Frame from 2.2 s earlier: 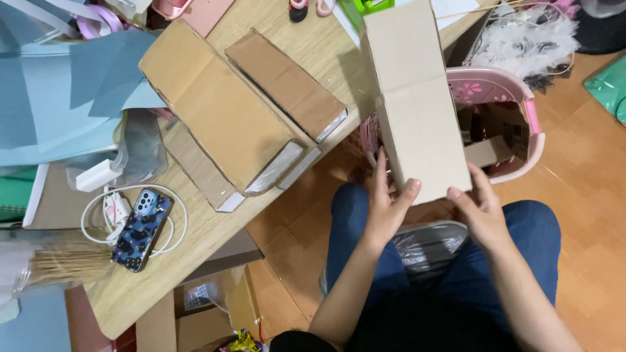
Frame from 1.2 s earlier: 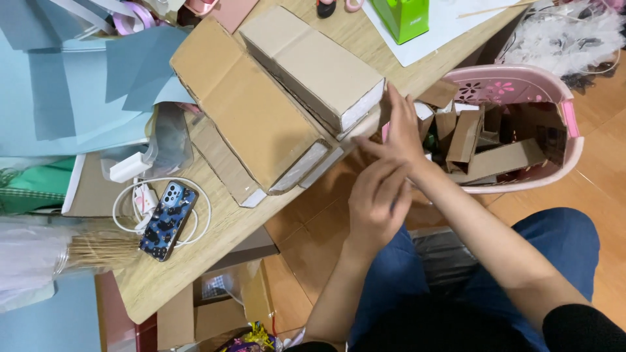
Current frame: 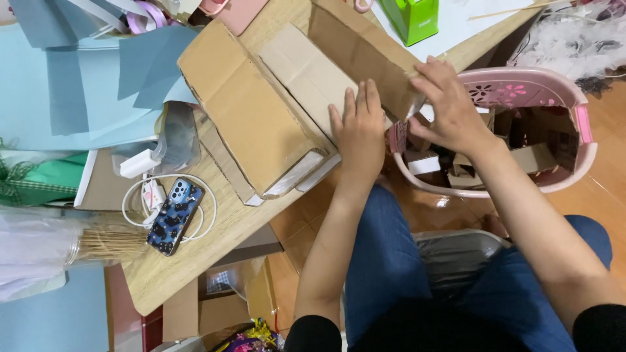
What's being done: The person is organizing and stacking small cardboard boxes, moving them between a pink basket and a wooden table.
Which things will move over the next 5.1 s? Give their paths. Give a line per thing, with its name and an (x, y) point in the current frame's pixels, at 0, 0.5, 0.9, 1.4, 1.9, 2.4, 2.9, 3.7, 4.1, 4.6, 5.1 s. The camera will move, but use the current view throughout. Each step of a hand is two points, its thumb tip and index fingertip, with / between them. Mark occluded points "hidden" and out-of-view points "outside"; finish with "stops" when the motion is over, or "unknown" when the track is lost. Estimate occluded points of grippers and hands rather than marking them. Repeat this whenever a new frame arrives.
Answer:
pale beige cardboard box: (308, 80) (314, 83) (306, 86) (318, 94) stops
flat brown cardboard box: (364, 54) (346, 50) (345, 58) (339, 66) (345, 72) (343, 76) (357, 64) stops
left hand: (380, 114)/(369, 83) (385, 159)/(372, 129) (399, 153)/(376, 121) (392, 179)/(394, 160) (297, 202)/(237, 203) (297, 207)/(241, 203) (289, 189)/(260, 169) (287, 186)/(257, 171) (324, 223)/(315, 210) (448, 197)/(447, 181) (493, 169)/(460, 154)
right hand: (411, 117)/(414, 79) (378, 112)/(389, 64) (399, 83)/(400, 67) (387, 86)/(395, 81) (383, 110)/(394, 80) (394, 124)/(407, 94) (333, 168)/(326, 134) (313, 157)/(318, 131) (402, 170)/(402, 146) (540, 175)/(539, 169) (498, 177)/(499, 176)

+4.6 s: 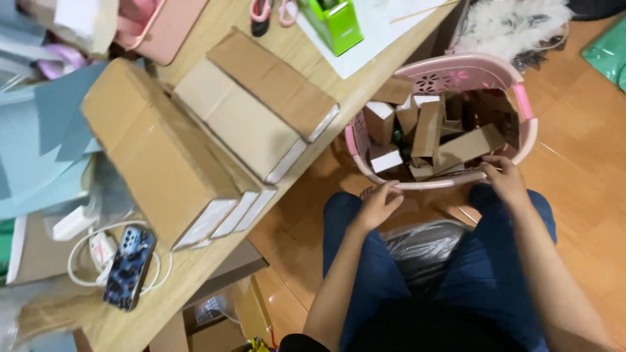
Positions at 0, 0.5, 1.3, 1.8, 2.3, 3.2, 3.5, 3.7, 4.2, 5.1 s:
narrow brown cardboard box: hidden (439, 172) (392, 225) outside (130, 228) (123, 192) stops
long tan cardboard box: (469, 148) (469, 148) (469, 148) (469, 148) (469, 148) (469, 148) (469, 148) (450, 163) (443, 176) (416, 166)
left hand: (400, 200)/(397, 183) (444, 164)/(414, 152) (378, 247)/(374, 201) outside (211, 237)/(152, 226) (384, 255)/(386, 244) (424, 227)/(428, 217) (418, 222)/(424, 213) (399, 219)/(401, 211) (386, 216)/(381, 190)
right hand: (484, 166)/(483, 160) (448, 172)/(451, 169) (432, 255)/(404, 210) outside (326, 289)/(306, 254) (429, 198)/(430, 188) (450, 177)/(457, 166) (471, 159)/(490, 153) (474, 170)/(494, 162) (434, 219)/(424, 193)

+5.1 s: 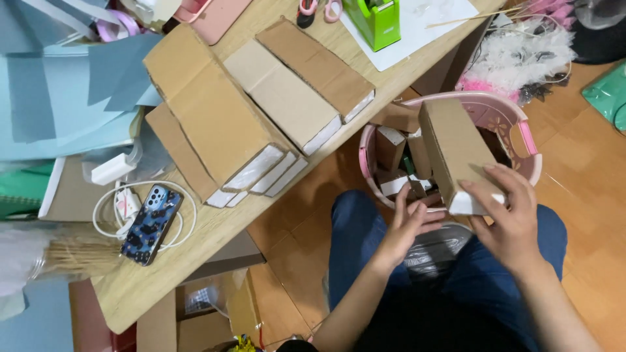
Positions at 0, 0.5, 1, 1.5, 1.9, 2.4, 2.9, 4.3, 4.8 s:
long tan cardboard box: (460, 154) (375, 89) (316, 54) (317, 55) (326, 60) (351, 91) stops
short brown cardboard box: (396, 116) (396, 116) (396, 116) (396, 116) (396, 116) (396, 116) (427, 105) (440, 137) (326, 45)
left hand: (420, 206)/(412, 185) (401, 160)/(369, 122) (383, 178)/(383, 164) (376, 158)/(368, 135) (387, 160)/(381, 138) (397, 182)/(396, 170) (406, 167)/(403, 157) (417, 180)/(431, 182) (382, 196)/(395, 185)
right hand: (469, 211)/(465, 182) (443, 138)/(445, 108) (367, 77)/(365, 52) (366, 73)/(362, 67) (369, 78)/(370, 63) (470, 138)/(466, 132) (393, 127)/(402, 96) (432, 189)/(487, 151) (338, 96)/(372, 39)

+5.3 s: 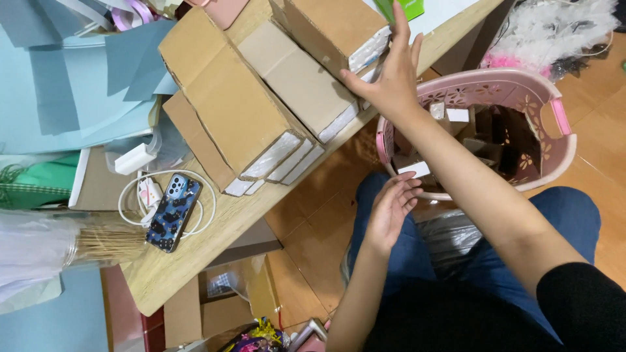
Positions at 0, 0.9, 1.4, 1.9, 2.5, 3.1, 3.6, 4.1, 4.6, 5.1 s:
medium brown cardboard box: (438, 113) (437, 118) (428, 122) (496, 6) (305, 66) (286, 68) stops
printed Milo cardboard sheet: (518, 137) (518, 137) (518, 137) (518, 137) (518, 137) (518, 137) (518, 137) (528, 131) (563, 122) (569, 97)
left hand: (399, 185)/(411, 175) (407, 176)/(413, 167) (398, 176)/(406, 168) (332, 195)/(330, 180) (268, 162)/(248, 141) (269, 178)/(247, 165) (333, 200)/(334, 188) (460, 196)/(451, 178) (438, 221)/(431, 205) (446, 205)/(438, 183)
right hand: (342, 74)/(395, 8) (424, 126)/(428, 123) (450, 138)/(467, 119) (545, 123)/(546, 121) (374, 84)/(366, 79) (344, 91)/(337, 85) (378, 102)/(376, 84) (532, 155)/(561, 141) (606, 147)/(611, 142) (596, 168)/(594, 152)

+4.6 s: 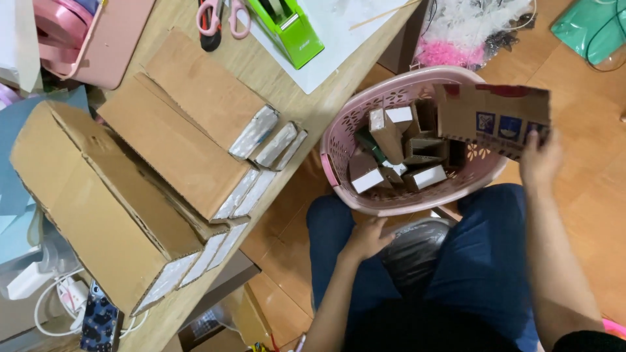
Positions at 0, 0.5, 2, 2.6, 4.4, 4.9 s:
printed Milo cardboard sheet: (492, 117) (481, 110) (382, 13) stops
large tan cardboard box: (426, 150) (426, 150) (424, 152) (438, 146) (367, 237) (187, 127)
left hand: (393, 237)/(385, 219) (393, 227)/(384, 202) (397, 233)/(396, 217) (396, 230)/(392, 211) (367, 288)/(366, 329) (173, 251)/(80, 237)
right hand: (534, 137)/(538, 130) (520, 178)/(516, 160) (418, 182)/(421, 172) (439, 169)/(441, 160) unknown

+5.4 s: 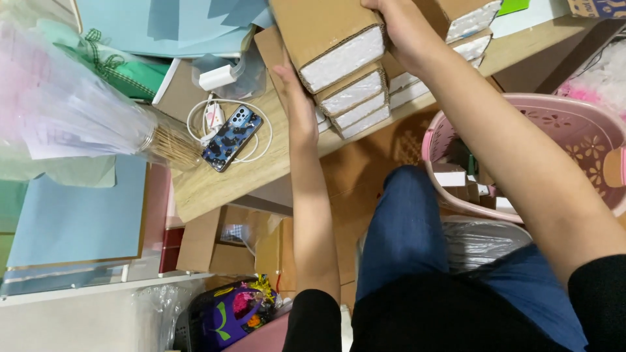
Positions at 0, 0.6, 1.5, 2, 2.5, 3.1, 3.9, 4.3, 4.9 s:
large tan cardboard box: (325, 37) (325, 40) (311, 20) stops
slim brown cardboard box: (490, 152) (490, 152) (490, 152) (494, 153) (506, 149) (546, 157) (452, 57) (400, 21) (393, 17)
left hand: (276, 70)/(288, 44) (283, 68)/(289, 55) (402, 188)/(393, 165) (468, 185)/(472, 167) (448, 174)/(449, 163) (473, 193)/(453, 155) (448, 157)/(437, 124) (352, 150)/(336, 133) (342, 139)/(324, 122)
right hand: (373, 1)/(358, 4) (374, 5)/(355, 7) (611, 109)/(598, 104) (496, 170)/(516, 151) (494, 149)/(510, 133) (594, 179)/(581, 168) (460, 137)/(538, 101) (386, 74)/(451, 43) (393, 83)/(458, 53)

